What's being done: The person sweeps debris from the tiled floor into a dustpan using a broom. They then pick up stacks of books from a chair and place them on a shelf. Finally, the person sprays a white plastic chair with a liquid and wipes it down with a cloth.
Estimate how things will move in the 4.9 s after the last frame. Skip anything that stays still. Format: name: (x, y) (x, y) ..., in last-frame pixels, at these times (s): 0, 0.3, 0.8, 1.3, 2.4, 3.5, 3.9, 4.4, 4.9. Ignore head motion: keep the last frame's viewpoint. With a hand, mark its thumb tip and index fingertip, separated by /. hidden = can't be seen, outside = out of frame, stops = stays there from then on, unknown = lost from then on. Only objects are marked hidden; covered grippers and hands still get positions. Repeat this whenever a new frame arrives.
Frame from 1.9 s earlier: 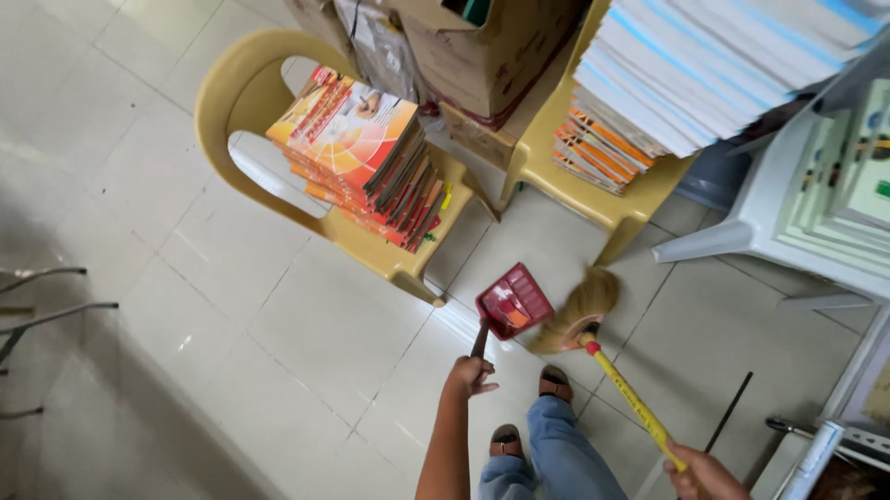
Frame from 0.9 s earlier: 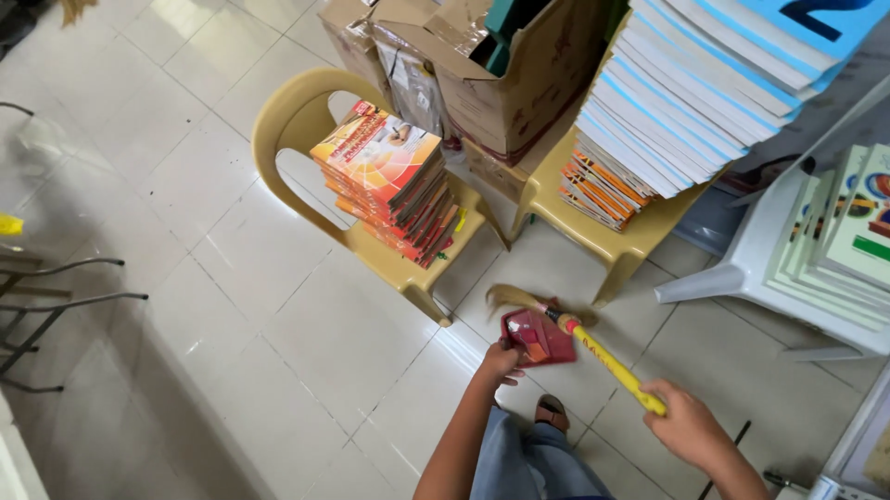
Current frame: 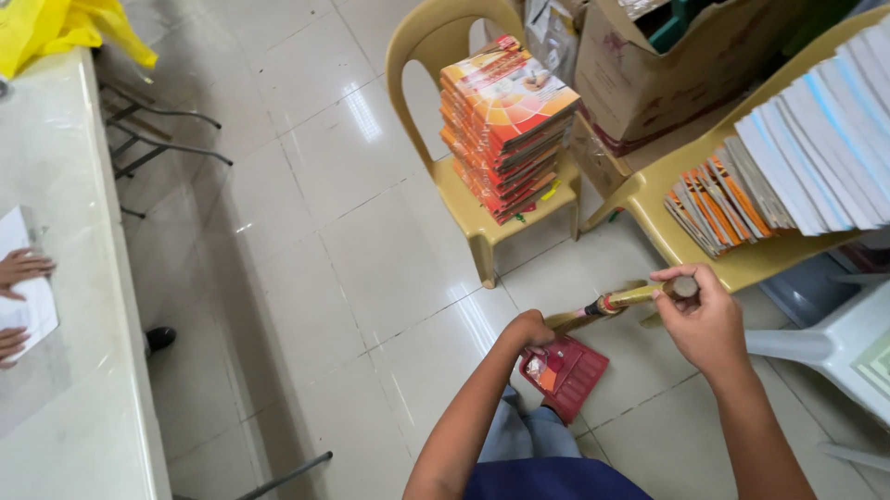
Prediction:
grass broom with yellow handle: (601, 306) (554, 296) (471, 279) (419, 248) (438, 226) (443, 232) (443, 232) hidden hidden
red dustpan with long handle: (563, 374) (527, 378) (451, 340) (409, 263) (433, 224) (445, 235) (445, 235) hidden hidden
stack of blue General Biology books: (820, 139) (820, 139) (820, 139) (820, 139) (820, 139) (820, 139) (820, 139) (820, 139) outside
left hand: (548, 339)/(541, 342) (515, 344)/(504, 340) (434, 307)/(421, 306) (400, 231)/(394, 224) (425, 182)/(418, 180) (521, 273)/(513, 251) (672, 244)/(679, 189) outside outside
right hand: (658, 291)/(667, 276) (591, 290)/(592, 275) (479, 248)/(490, 232) (400, 221)/(410, 208) (435, 185)/(447, 173) (529, 270)/(537, 262) (691, 266)/(742, 226) outside outside

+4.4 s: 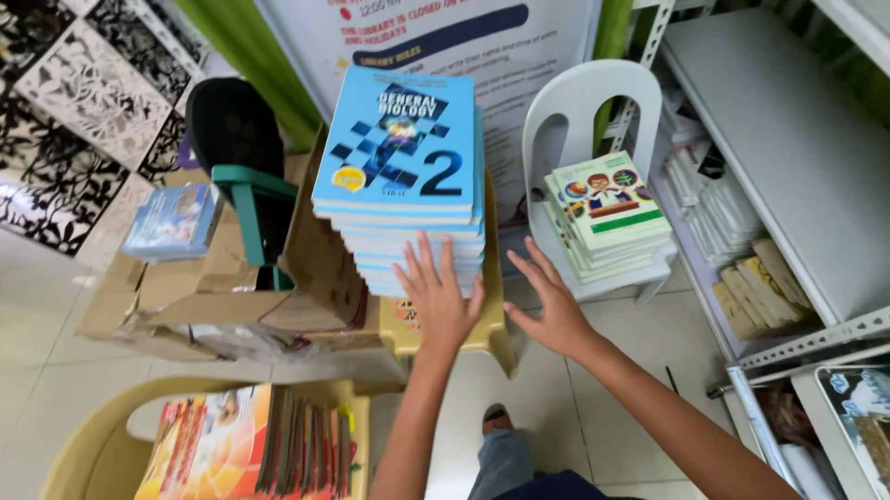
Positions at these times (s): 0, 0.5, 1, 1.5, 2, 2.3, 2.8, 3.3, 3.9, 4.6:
stack of blue General Biology books: (400, 143) (404, 140) (410, 148) (417, 149) (421, 153) (425, 153) (425, 154) (419, 149) stops
left hand: (479, 276)/(443, 236) (411, 217)/(372, 169) (397, 209)/(378, 181) (377, 173)/(332, 146) (380, 186)/(339, 147) (375, 175)/(339, 147) (346, 172)/(338, 152) (346, 172)/(336, 150) (362, 161)/(349, 130) (717, 108)/(731, 91)
right hand: (508, 306)/(512, 253) (446, 229)/(462, 152) (474, 216)/(469, 163) (468, 187)/(508, 133) (465, 212)/(492, 144) (461, 206)/(490, 145) (389, 215)/(373, 167) (400, 182)/(383, 150) (512, 150)/(515, 147) (747, 161)/(768, 128)

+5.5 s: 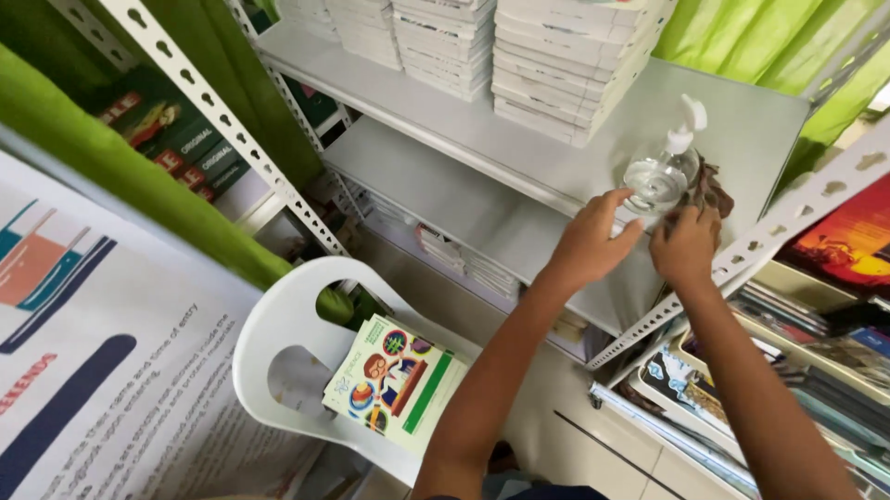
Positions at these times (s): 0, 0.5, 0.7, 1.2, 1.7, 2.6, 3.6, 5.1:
clear spray bottle: (661, 175) (673, 157) (680, 172) (631, 199) hidden hidden hidden hidden
bunch of green Science 7 workbooks: (398, 382) (398, 382) (398, 382) (398, 382) (384, 385) (391, 378) (417, 402) hidden
left hand: (641, 224)/(628, 187) (699, 181)/(653, 126) (702, 197)/(660, 143) (499, 259)/(479, 245) (402, 438)/(377, 459) (403, 419)/(396, 448) (431, 454)/(422, 464) unknown
right hand: (659, 227)/(673, 215) (679, 225)/(686, 217) (681, 227)/(705, 207) (514, 324)/(513, 288) (452, 384)/(435, 356) (454, 369)/(457, 362) (436, 364)/(437, 363) outside

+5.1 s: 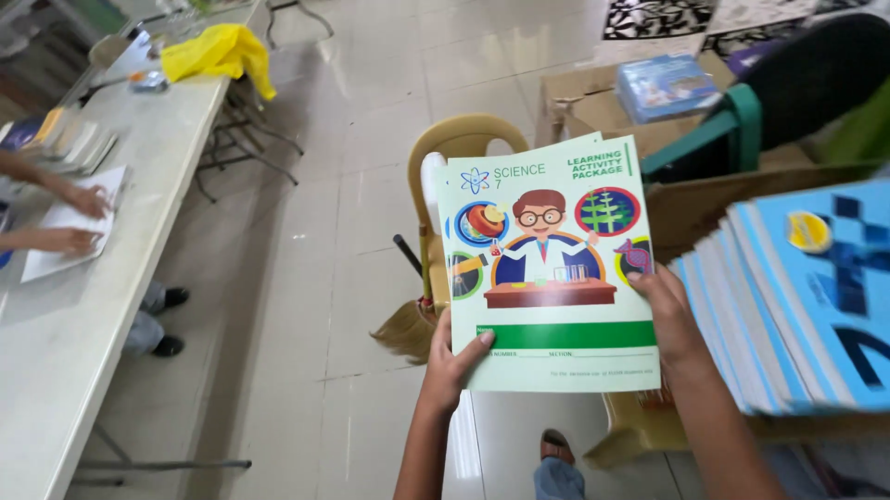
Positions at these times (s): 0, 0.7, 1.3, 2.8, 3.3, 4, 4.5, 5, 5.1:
bunch of green Science 7 workbooks: (549, 264) (508, 216) (488, 205) (559, 194) stops
left hand: (491, 339)/(479, 304) (467, 239)/(462, 236) (457, 221)/(450, 221) outside outside outside outside outside outside
right hand: (635, 278)/(619, 263) (553, 202)/(547, 210) (511, 202)/(524, 199) outside outside outside outside outside outside

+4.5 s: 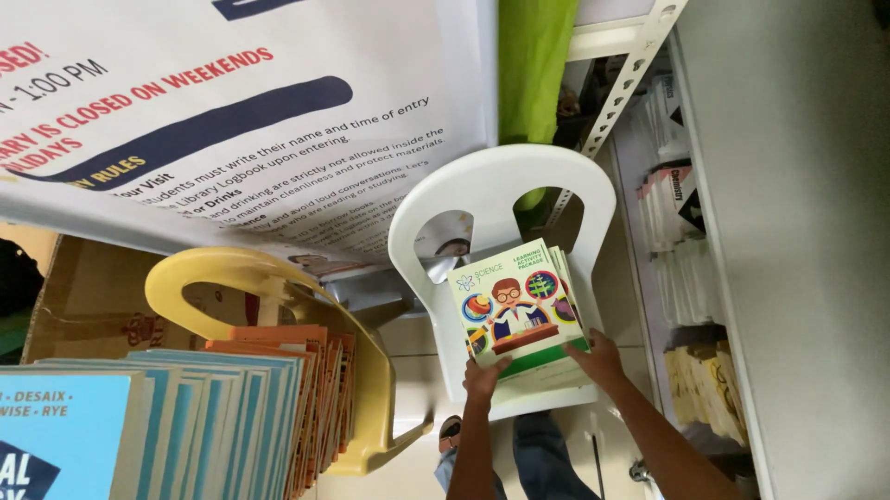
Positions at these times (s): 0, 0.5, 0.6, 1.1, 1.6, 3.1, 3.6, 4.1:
bunch of green Science 7 workbooks: (517, 312) (525, 332) (528, 341) (548, 381) (507, 395) outside outside outside
left hand: (509, 362)/(479, 359) (512, 382)/(495, 374) (519, 395)/(500, 382) (546, 461)/(517, 413) outside/(446, 459) outside outside outside
right hand: (563, 350)/(581, 332) (574, 368)/(578, 366) (578, 376)/(583, 374) (593, 394)/(572, 405) (564, 391)/(564, 354) outside outside outside

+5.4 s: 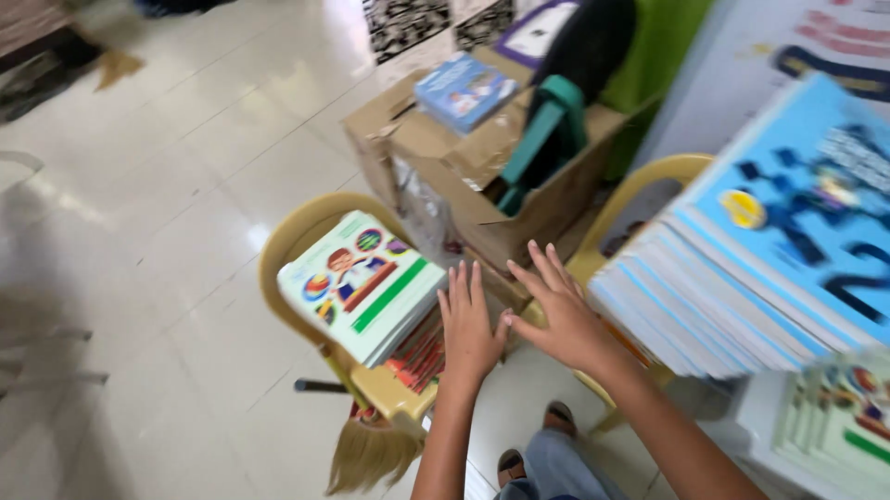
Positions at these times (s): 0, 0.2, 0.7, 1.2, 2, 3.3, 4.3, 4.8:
bunch of green Science 7 workbooks: (848, 412) (848, 412) (848, 412) (848, 412) (872, 413) outside outside (591, 355)
left hand: (507, 314)/(473, 265) (641, 321)/(622, 258) outside outside (837, 438)/(791, 395) (875, 423)/(848, 423) outside outside/(515, 475)
right hand: (509, 319)/(512, 263) (657, 337)/(675, 287) outside outside outside outside unknown

